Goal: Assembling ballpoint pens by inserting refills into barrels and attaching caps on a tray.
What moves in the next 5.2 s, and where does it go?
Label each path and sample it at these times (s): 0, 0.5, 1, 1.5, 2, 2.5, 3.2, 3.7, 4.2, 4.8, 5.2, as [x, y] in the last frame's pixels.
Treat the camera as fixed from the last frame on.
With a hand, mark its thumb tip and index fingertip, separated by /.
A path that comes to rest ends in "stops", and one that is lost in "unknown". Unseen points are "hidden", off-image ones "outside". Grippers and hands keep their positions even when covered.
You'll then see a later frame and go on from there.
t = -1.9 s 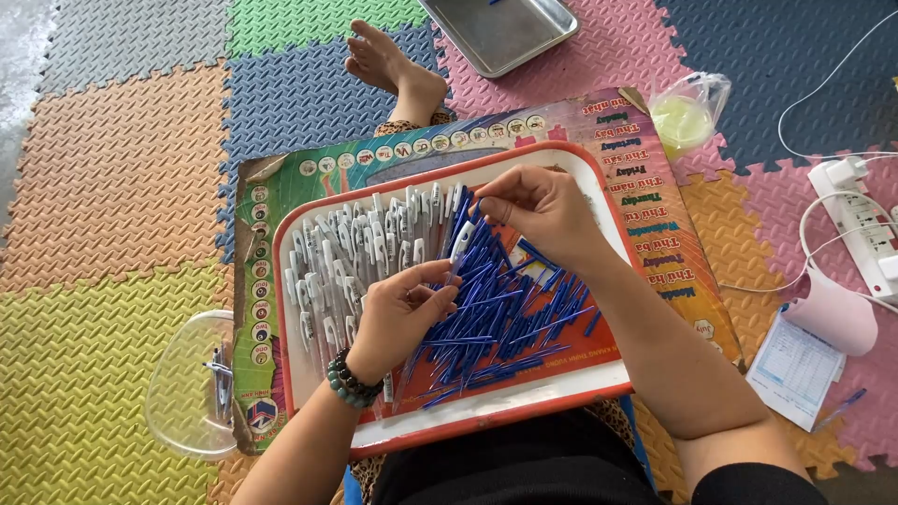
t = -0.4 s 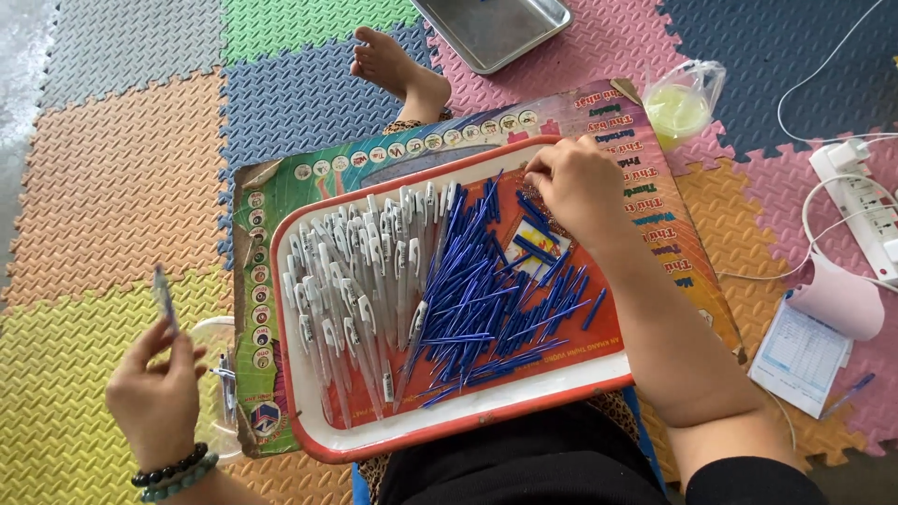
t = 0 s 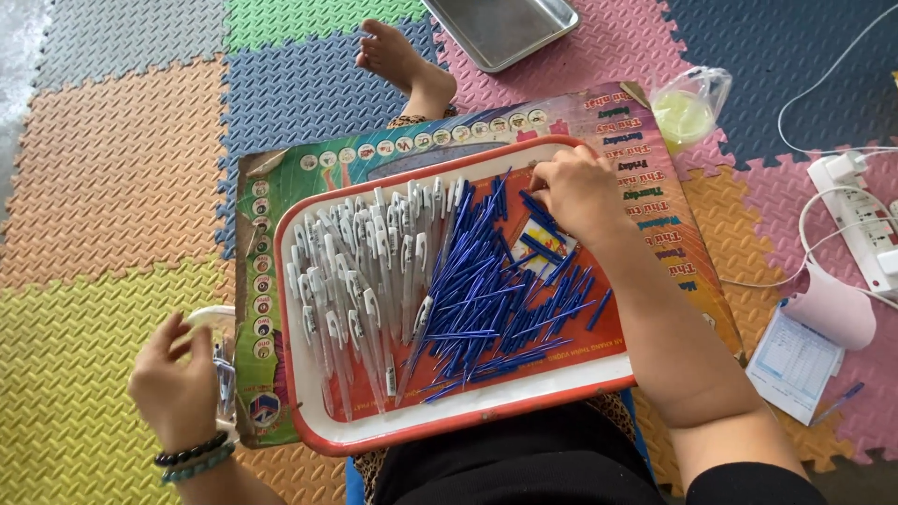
white and clear pen barrel: [418, 330] [422, 327] [461, 264] [460, 264] [457, 265] [430, 249] [457, 273] [457, 279] [469, 286] [442, 265] [448, 264]
left hand: [206, 331]/[183, 319] [421, 361]/[407, 351] [462, 286]/[464, 259] [460, 287]/[462, 257] [456, 288]/[459, 257] [440, 270]/[434, 237] [453, 300]/[454, 262] [457, 306]/[460, 266] [465, 313]/[471, 270] [446, 291]/[441, 250] [446, 290]/[442, 251]
right hand: [532, 198]/[535, 184] [532, 189]/[542, 187] [503, 183]/[499, 164] [468, 228]/[471, 213] [460, 240]/[465, 226] [506, 301]/[509, 283] [538, 165]/[537, 160] [515, 193]/[506, 183] [522, 183]/[513, 163] [523, 271]/[524, 266] [491, 219]/[486, 213]

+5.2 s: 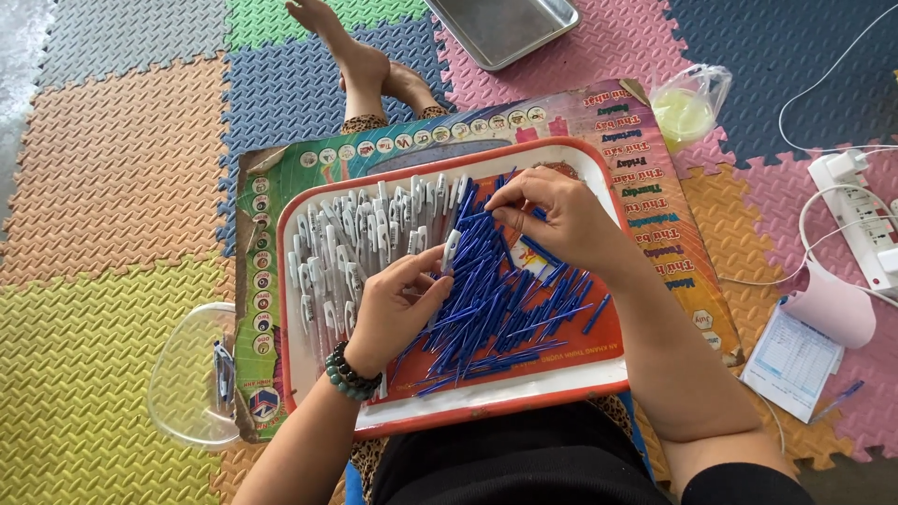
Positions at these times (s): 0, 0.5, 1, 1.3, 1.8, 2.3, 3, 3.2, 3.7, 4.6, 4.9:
white and clear pen barrel: [449, 258] [457, 265] [459, 259] [459, 260] [459, 263] [462, 268] [178, 323] [217, 356] hidden hidden hidden
white and clear pen barrel: hidden hidden hidden hidden hidden hidden hidden hidden hidden [456, 239] [423, 240]
blue pen cap: [476, 216] [479, 220] [473, 232] [472, 234] [472, 239] [474, 243] [169, 294] hidden hidden hidden hidden
left hand: [446, 283]/[443, 244] [451, 288]/[453, 252] [453, 288]/[452, 256] [451, 290]/[451, 262] [452, 292]/[453, 267] [457, 298]/[458, 272] [192, 341]/[178, 327] [215, 364]/[187, 355] [390, 282]/[387, 271] [447, 265]/[447, 231] [422, 261]/[401, 203]
right hand: [492, 211]/[487, 206] [485, 210]/[487, 200] [477, 224]/[476, 225] [472, 227]/[473, 231] [469, 229]/[472, 236] [472, 235]/[470, 237] [530, 176]/[540, 177] [543, 193]/[548, 192] [559, 219]/[571, 216] [556, 217]/[559, 216] [561, 221]/[556, 223]

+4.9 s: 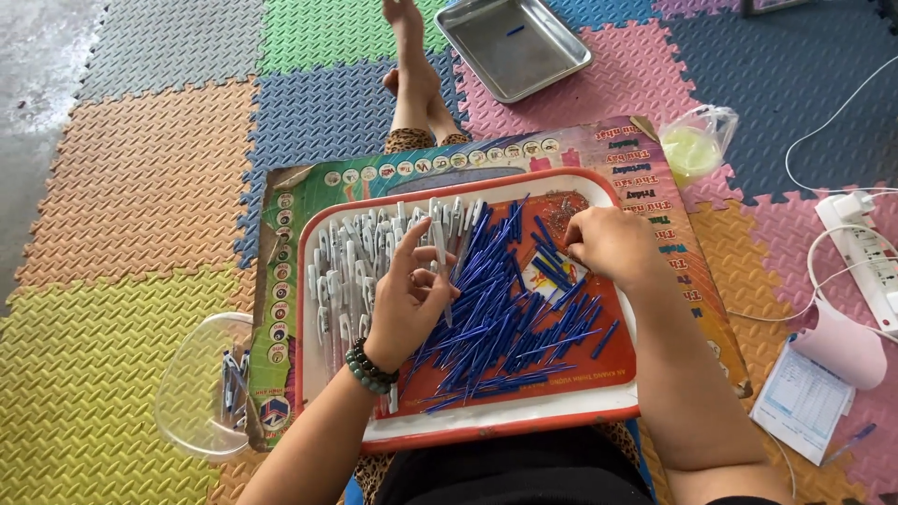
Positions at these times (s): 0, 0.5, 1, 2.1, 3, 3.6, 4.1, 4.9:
white and clear pen barrel: [442, 260] [462, 277] [480, 292] [459, 278] [472, 287] [476, 289] [478, 290] [448, 283]
blue ink refill: hidden hidden hidden hidden [516, 197] [495, 221] [484, 259] hidden
left hand: [440, 279]/[423, 224] [461, 296]/[451, 239] [478, 310]/[480, 254] [457, 295]/[451, 235] [469, 307]/[476, 255] [472, 312]/[482, 262] [473, 314]/[481, 262] [446, 287]/[431, 232]
right hand: [574, 248]/[568, 249] [553, 222]/[551, 213] [512, 220]/[520, 205] [485, 244]/[490, 245] [495, 235]/[495, 219] [485, 264]/[479, 244] [487, 256]/[476, 247] [524, 282]/[532, 258]

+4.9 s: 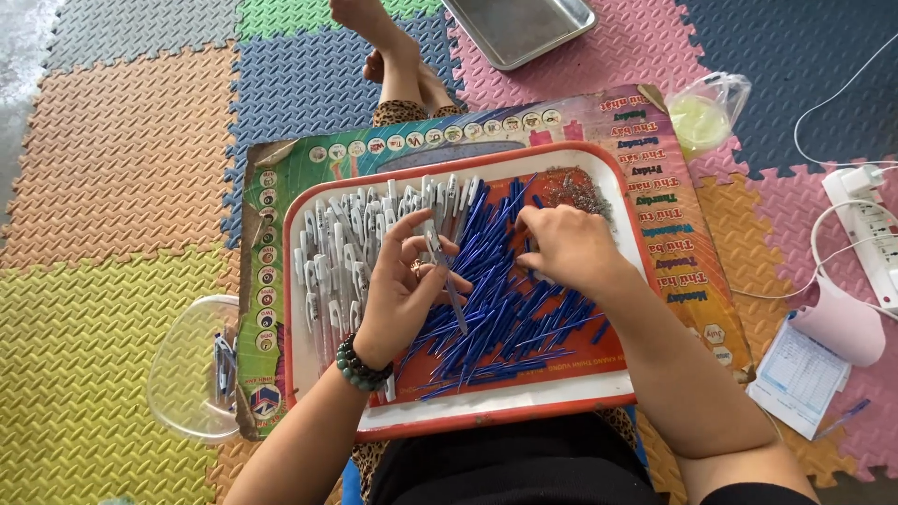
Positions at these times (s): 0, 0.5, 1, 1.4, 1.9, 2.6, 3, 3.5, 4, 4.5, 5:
white and clear pen barrel: [442, 267] [464, 268] [473, 263] [472, 257] [469, 254] [473, 257] [475, 256] [474, 260] [476, 256] [486, 246] [489, 251]
blue pen cap: hidden [510, 209] [503, 212] [493, 225] [485, 229] [486, 235] [486, 236] [486, 237] hidden hidden hidden
left hand: [440, 271]/[423, 212] [462, 283]/[467, 236] [465, 285]/[475, 245] [461, 281]/[471, 250] [455, 275]/[465, 247] [461, 281]/[470, 256] [462, 282]/[472, 256] [462, 285]/[473, 258] [464, 285]/[474, 259] [463, 290]/[474, 262] [464, 294]/[477, 268]
right hand: [522, 262]/[530, 237] [505, 216]/[505, 190] [506, 208]/[510, 190] [504, 209]/[502, 205] [489, 229]/[485, 227] [488, 231]/[485, 235] [487, 224]/[487, 236] [491, 227]/[486, 232] [488, 222]/[495, 245] [507, 200]/[517, 231] [504, 201]/[525, 240]

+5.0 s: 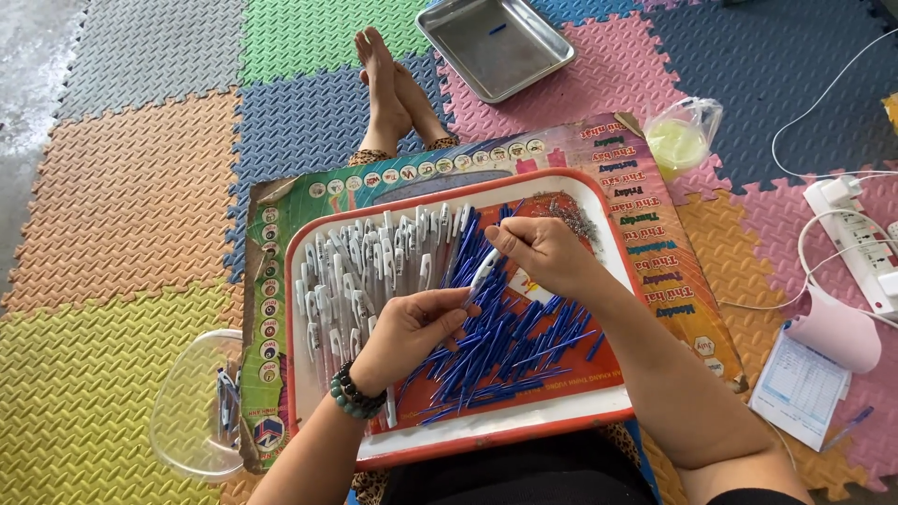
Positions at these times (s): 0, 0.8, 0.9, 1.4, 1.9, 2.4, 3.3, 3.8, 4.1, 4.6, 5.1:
white and clear pen barrel: [481, 275] [478, 269] [475, 265] [478, 272] [476, 270] [162, 331] hidden hidden hidden hidden hidden
white and clear pen barrel: hidden hidden hidden hidden hidden hidden hidden hidden [444, 280] [458, 293] [457, 293]
blue pen cap: hidden hidden [492, 238] [373, 259] [258, 280] [149, 299] hidden hidden hidden hidden hidden
left hand: [460, 317]/[471, 291] [456, 311]/[467, 286] [453, 309]/[464, 285] [457, 314]/[466, 289] [456, 311]/[464, 286] [191, 365]/[178, 348] [400, 306]/[382, 297] [407, 289]/[397, 287] [448, 302]/[455, 281] [460, 316]/[464, 289] [457, 318]/[461, 288]
right hand: [493, 227]/[515, 262] [493, 222]/[506, 265] [497, 223]/[502, 251] [496, 229]/[504, 253] [495, 226]/[501, 255] [524, 216]/[522, 211] [520, 242]/[521, 234] [575, 264]/[584, 256] [568, 279]/[576, 275] [485, 243]/[484, 224] [463, 265]/[459, 256]

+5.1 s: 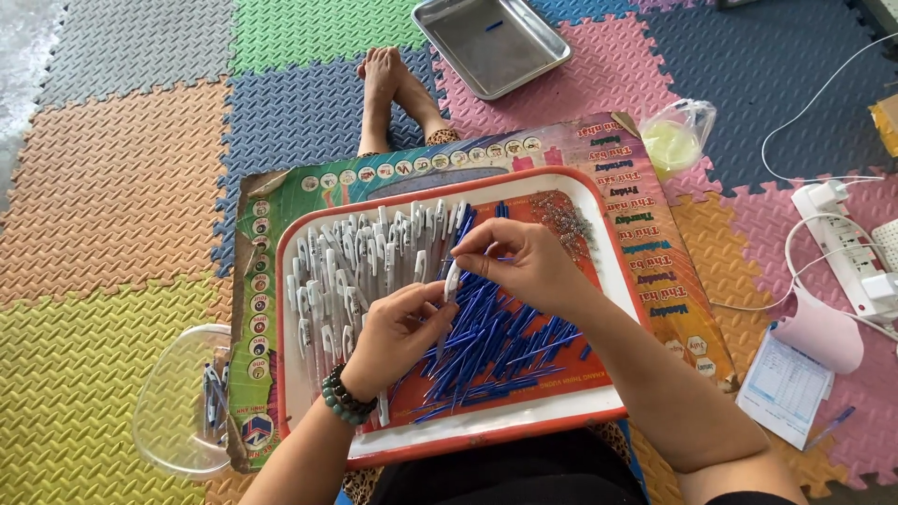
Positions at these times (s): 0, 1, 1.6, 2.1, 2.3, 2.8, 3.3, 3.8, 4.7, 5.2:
white and clear pen barrel: [450, 289] [429, 271] [432, 271] [451, 286] [454, 289] [440, 280] [439, 279] [439, 280] [442, 279] [450, 286]
blue ink refill: hidden [487, 210] [475, 226] [488, 235] [478, 255] hidden hidden hidden hidden hidden
left hand: [450, 313]/[454, 284] [428, 299]/[426, 265] [428, 296]/[426, 264] [444, 308]/[448, 283] [443, 312]/[450, 282] [439, 305]/[441, 268] [438, 305]/[439, 268] [438, 305]/[437, 267] [441, 309]/[439, 265] [443, 315]/[446, 274]
right hand: [458, 260]/[454, 251] [525, 198]/[519, 194] [520, 205]/[513, 204] [513, 207]/[514, 195] [489, 238]/[489, 230] [501, 225]/[504, 204] [499, 235]/[504, 223] [505, 225]/[507, 222] [507, 258]/[515, 249] [484, 227]/[489, 219]

